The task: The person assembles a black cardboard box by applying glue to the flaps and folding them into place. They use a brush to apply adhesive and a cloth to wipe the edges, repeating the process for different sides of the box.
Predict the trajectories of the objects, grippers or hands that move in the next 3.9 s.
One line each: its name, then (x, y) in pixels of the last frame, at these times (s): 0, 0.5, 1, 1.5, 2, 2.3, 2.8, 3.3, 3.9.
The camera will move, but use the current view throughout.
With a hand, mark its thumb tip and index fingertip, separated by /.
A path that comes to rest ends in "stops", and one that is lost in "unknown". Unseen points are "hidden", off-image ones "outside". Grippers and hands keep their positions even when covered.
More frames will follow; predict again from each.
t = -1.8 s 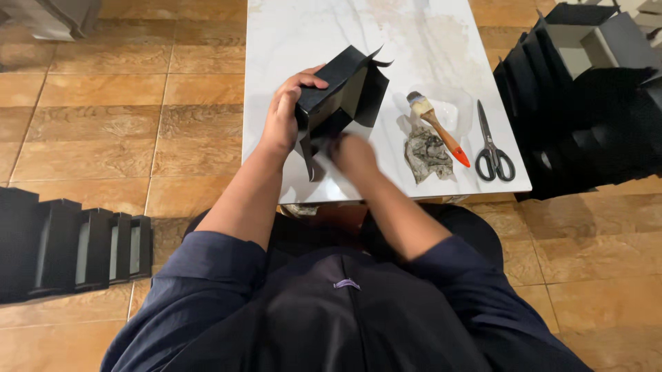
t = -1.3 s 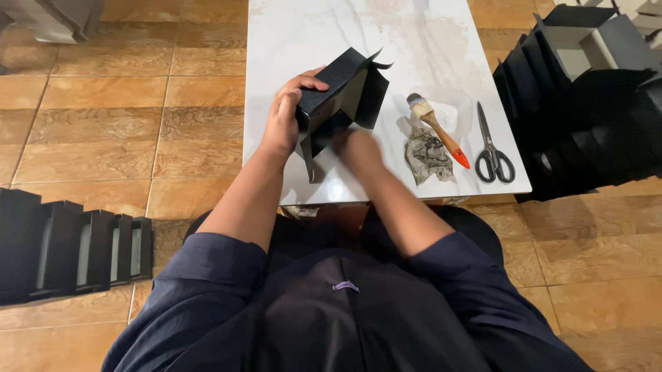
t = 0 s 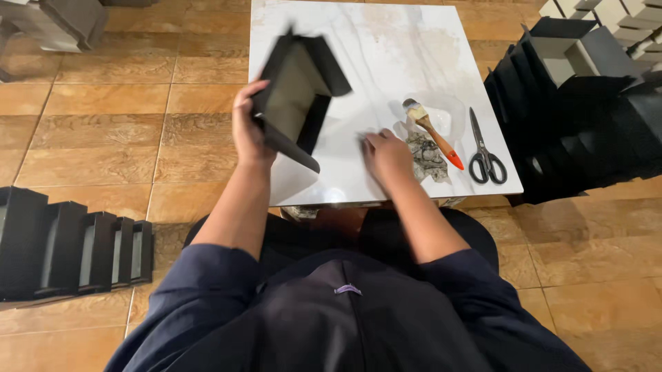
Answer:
black cardboard box: (295, 98) (304, 131) (307, 127) (316, 127) stops
orange-tipped glue brush: (432, 132) (432, 132) (432, 132) (429, 130) (484, 100) (473, 99) (458, 131) (322, 164) (324, 154)
left hand: (249, 100)/(266, 84) (266, 171)/(246, 149) (307, 166)/(288, 106) (298, 151)/(298, 114) (284, 154)/(301, 119) (283, 151)/(300, 118) (294, 154)/(298, 113) (282, 148)/(296, 113) (286, 146)/(294, 115)
right hand: (363, 144)/(362, 140) (344, 94)/(344, 87) (315, 107)/(300, 95) (442, 153)/(447, 143) (504, 83)/(503, 86) (479, 85)/(489, 81) (481, 125)/(474, 134) (315, 170)/(315, 164) (309, 158)/(306, 160)

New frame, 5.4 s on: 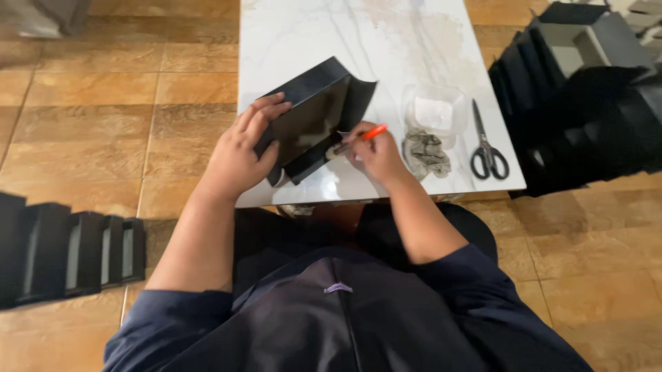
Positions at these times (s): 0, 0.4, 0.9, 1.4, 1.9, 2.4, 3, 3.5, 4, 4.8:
orange-tipped glue brush: (355, 141) (490, 87) (514, 96) (402, 116) (337, 129) (335, 131) (323, 140) (329, 141) (317, 137) (346, 138)
right hand: (349, 141)/(345, 141) (479, 85)/(484, 85) (515, 90)/(517, 91) (401, 105)/(401, 111) (323, 126)/(327, 125) (321, 134)/(329, 131) (312, 142)/(316, 145) (312, 144)/(310, 138) (319, 142)/(324, 131) (337, 141)/(334, 140)

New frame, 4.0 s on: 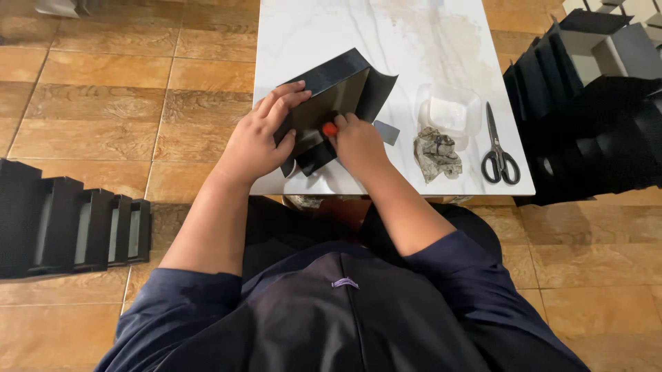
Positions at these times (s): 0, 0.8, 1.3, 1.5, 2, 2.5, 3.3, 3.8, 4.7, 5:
black cardboard box: (328, 111) (329, 112) (329, 111) (327, 111) (328, 112) (329, 111) (320, 104) (317, 129) stops
orange-tipped glue brush: (330, 129) (359, 132) (346, 131) (342, 129) (331, 139) (362, 122) (413, 118) (474, 126) (452, 131) (452, 131)
stained crumpled cloth: (438, 155) (438, 155) (438, 155) (438, 155) (438, 155) (438, 155) (438, 155) (438, 155) (420, 157) (411, 156)
left hand: (297, 134)/(309, 96) (295, 137)/(306, 103) (295, 136)/(308, 101) (297, 135)/(306, 99) (298, 136)/(307, 100) (296, 136)/(307, 101) (284, 123)/(290, 86) (300, 172)/(250, 134) (381, 150)/(339, 135) (343, 149)/(327, 152)
right hand: (332, 135)/(338, 124) (350, 134)/(347, 133) (331, 128)/(331, 129) (330, 135)/(330, 135) (319, 144)/(316, 145) (346, 122)/(343, 123) (408, 109)/(404, 111) (489, 123)/(481, 123) (452, 146)/(450, 150) (401, 172)/(409, 153)

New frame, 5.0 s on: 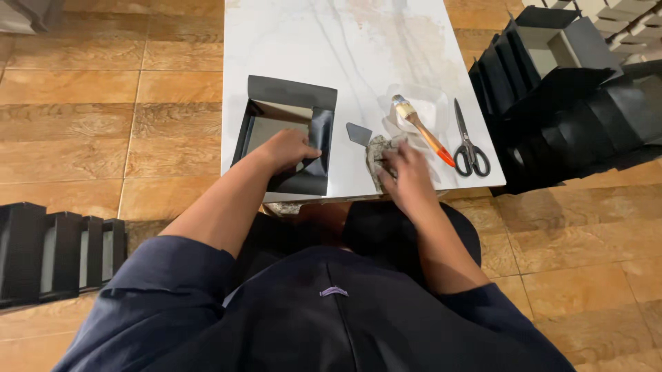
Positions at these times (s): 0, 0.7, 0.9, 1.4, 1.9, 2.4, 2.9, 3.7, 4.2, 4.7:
stained crumpled cloth: (383, 158) (353, 155) (349, 154) (329, 126) (326, 161) (330, 111) (325, 157) (329, 128) (326, 166) (330, 112)
right hand: (377, 173)/(384, 154) (351, 162)/(354, 160) (348, 167)/(348, 161) (331, 136)/(327, 139) (321, 173)/(330, 174) (330, 117)/(330, 116) (327, 160)/(328, 162) (329, 139)/(329, 142) (323, 173)/(326, 174) (331, 120)/(332, 119)

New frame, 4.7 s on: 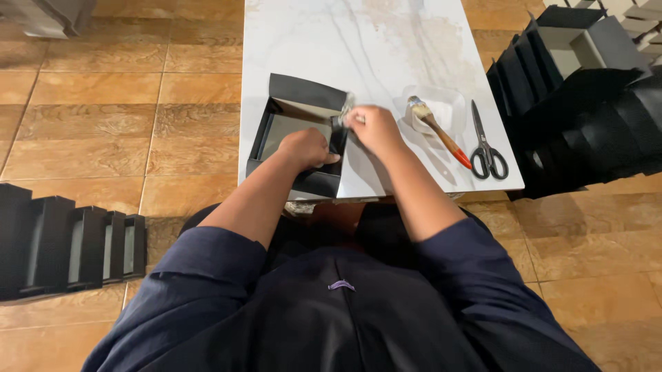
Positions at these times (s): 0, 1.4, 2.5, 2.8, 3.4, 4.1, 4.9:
stained crumpled cloth: (345, 112) (346, 140) (346, 123) (342, 161) (342, 156) (346, 124) (348, 125)
left hand: (339, 163)/(324, 159) (314, 170)/(321, 134) stops
right hand: (345, 121)/(347, 120) (346, 152)/(344, 148) (348, 131)/(347, 133) (338, 173)/(340, 169) (340, 161)/(341, 158) (344, 134)/(343, 137) (343, 133)/(345, 137)

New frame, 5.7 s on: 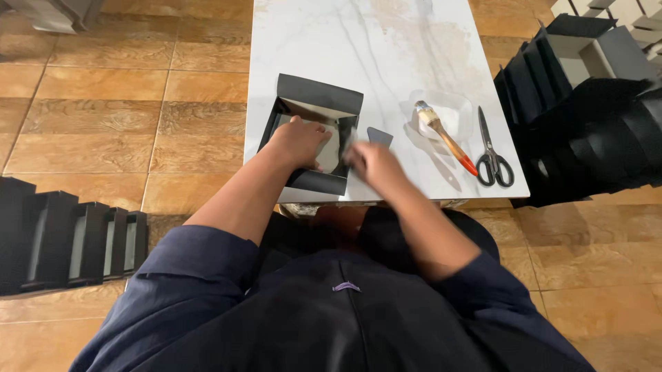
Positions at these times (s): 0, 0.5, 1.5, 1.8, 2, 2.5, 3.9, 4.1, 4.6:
stained crumpled cloth: (350, 148) (355, 110) (349, 148) (349, 147) (354, 115) (346, 161) (348, 168) (352, 195) (380, 181)
left hand: (320, 172)/(325, 138) (320, 172)/(327, 136) (319, 172)/(326, 136) (319, 171)/(326, 137) (319, 171)/(327, 136) (320, 171)/(327, 137) (326, 151)/(332, 150) (349, 183)/(348, 168) (262, 144)/(252, 144)
right hand: (345, 155)/(349, 161) (354, 121)/(355, 122) (344, 156)/(349, 159) (347, 159)/(347, 159) (351, 122)/(352, 119) (345, 167)/(346, 164) (391, 160)/(382, 167) (349, 199)/(353, 192) (377, 179)/(385, 176)

